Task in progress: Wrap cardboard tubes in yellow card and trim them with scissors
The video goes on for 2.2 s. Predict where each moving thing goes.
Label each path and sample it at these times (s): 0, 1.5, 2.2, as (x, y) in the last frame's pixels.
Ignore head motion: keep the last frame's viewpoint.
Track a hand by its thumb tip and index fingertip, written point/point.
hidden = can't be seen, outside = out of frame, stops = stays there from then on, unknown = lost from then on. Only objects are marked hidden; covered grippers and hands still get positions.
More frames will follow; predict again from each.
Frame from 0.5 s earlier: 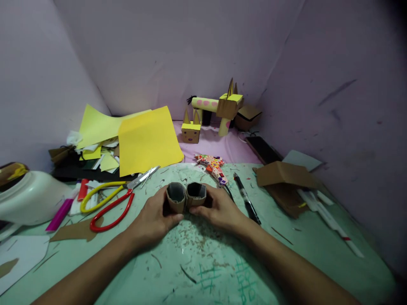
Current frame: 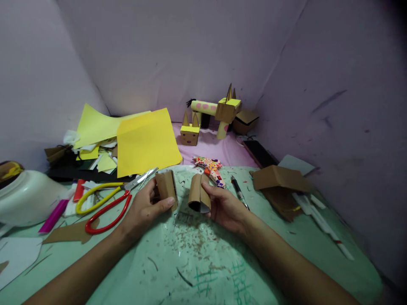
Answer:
brown cardboard tube: (167, 189) (210, 137) (209, 141)
brown cardboard tube: (200, 193) (223, 144) (220, 144)
left hand: (177, 196)/(172, 178) (215, 139)/(212, 137) (215, 143)/(214, 141)
right hand: (199, 182)/(194, 189) (219, 148)/(222, 140) (218, 150)/(218, 143)

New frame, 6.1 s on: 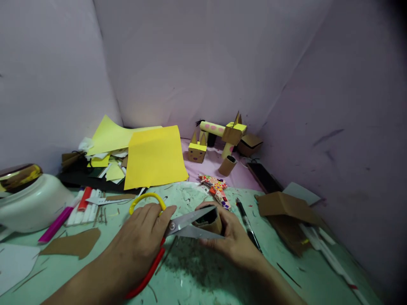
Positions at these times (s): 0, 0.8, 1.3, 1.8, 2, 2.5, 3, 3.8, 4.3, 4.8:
brown cardboard tube: (209, 220) (208, 222) (219, 216) (219, 219) (218, 217) (214, 218) (212, 219) (214, 211) (199, 219) (212, 219)
scissors with red and yellow handles: (167, 229) (167, 229) (155, 235) (154, 240) (161, 234) (170, 232) (167, 234) (155, 218) (169, 220) (163, 232)
left hand: (155, 229)/(174, 210) (157, 229)/(173, 215) (129, 233)/(160, 218) (132, 244)/(162, 227) (144, 233)/(168, 219) (152, 234)/(172, 219) (149, 232)/(168, 221) (163, 214)/(167, 208) (184, 217)/(184, 205) (149, 233)/(172, 214)
right hand: (197, 245)/(197, 215) (197, 242)/(195, 222) (210, 238)/(207, 216) (209, 241)/(207, 218) (208, 239)/(206, 215) (200, 238)/(200, 216) (203, 239)/(199, 217) (200, 226)/(209, 203) (198, 239)/(189, 202) (205, 250)/(201, 212)

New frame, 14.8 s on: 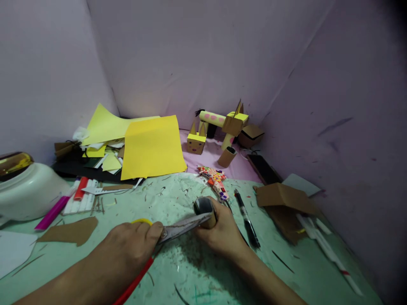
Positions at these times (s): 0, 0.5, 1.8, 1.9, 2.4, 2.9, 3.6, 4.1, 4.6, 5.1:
brown cardboard tube: (205, 212) (207, 209) (209, 196) (208, 198) (199, 203) (200, 204) (199, 205) (199, 205) (198, 207) (202, 226)
scissors with red and yellow handles: (159, 236) (161, 238) (155, 227) (156, 227) (161, 225) (161, 228) (159, 227) (160, 228) (160, 233) (161, 238)
right hand: (199, 226)/(202, 220) (199, 220)/(203, 216) (207, 209)/(203, 187) (205, 210)/(202, 186) (197, 217)/(197, 192) (199, 218)/(198, 194) (197, 217)/(197, 195) (198, 217)/(196, 196) (196, 218)/(196, 200) (190, 247)/(193, 236)

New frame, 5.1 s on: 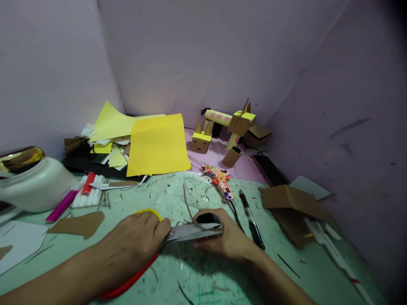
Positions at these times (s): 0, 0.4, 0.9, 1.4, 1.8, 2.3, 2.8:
left hand: (149, 230)/(164, 231) (146, 235)/(162, 238) (145, 236)/(159, 240) (143, 238)/(159, 241) (141, 241)/(156, 247) (146, 230)/(160, 234) (145, 230)/(158, 235)

